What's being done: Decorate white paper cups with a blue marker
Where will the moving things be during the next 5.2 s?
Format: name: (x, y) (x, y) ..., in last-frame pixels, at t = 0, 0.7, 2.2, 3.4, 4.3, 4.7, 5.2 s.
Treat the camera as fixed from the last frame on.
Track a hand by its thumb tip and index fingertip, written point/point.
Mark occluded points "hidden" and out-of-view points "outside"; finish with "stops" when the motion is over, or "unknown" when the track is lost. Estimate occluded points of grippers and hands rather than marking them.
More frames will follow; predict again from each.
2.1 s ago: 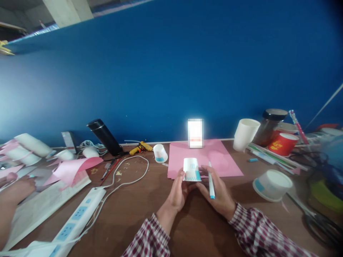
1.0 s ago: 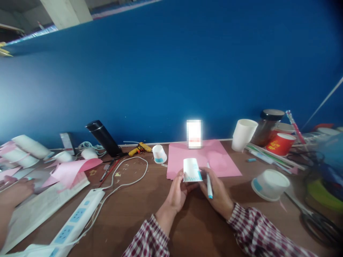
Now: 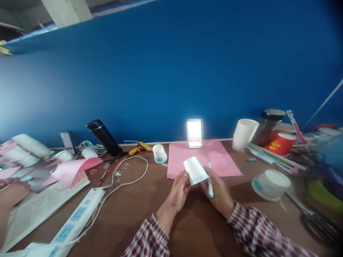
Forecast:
blue marker with white barrel: (210, 182) (208, 183) (215, 183) (212, 183) (212, 183) (213, 184) (222, 184)
right hand: (201, 179)/(200, 168) (199, 180)/(198, 167) (205, 177)/(204, 170) (203, 178)/(202, 171) (203, 179)/(202, 172) (203, 181)/(203, 172) (213, 175)/(207, 174)

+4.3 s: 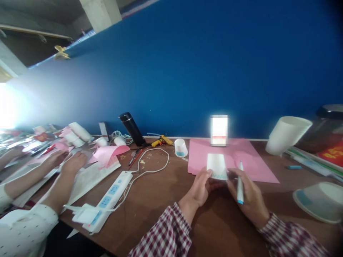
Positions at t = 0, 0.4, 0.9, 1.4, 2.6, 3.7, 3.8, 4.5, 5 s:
blue marker with white barrel: (240, 185) (242, 186) (254, 188) (264, 185) (254, 187) (250, 200) (249, 203) (249, 194) (248, 192)
right hand: (229, 180)/(228, 172) (229, 181)/(230, 172) (243, 176)/(235, 175) (246, 176)/(241, 170) (239, 179)/(238, 176) (235, 188)/(233, 189) (234, 192)/(231, 192) (234, 185)/(231, 184) (234, 184)/(231, 183)

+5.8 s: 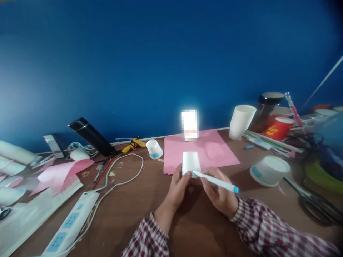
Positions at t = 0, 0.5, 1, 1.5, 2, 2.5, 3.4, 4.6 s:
blue marker with white barrel: (215, 181) (216, 180) (216, 180) (217, 179) (218, 177) (220, 174) (224, 170) (223, 171)
right hand: (203, 177)/(201, 176) (204, 176)/(202, 176) (203, 176)/(201, 176) (204, 175)/(203, 176) (205, 173)/(204, 173) (208, 170)/(206, 171) (212, 166)/(210, 167) (210, 168)/(209, 167)

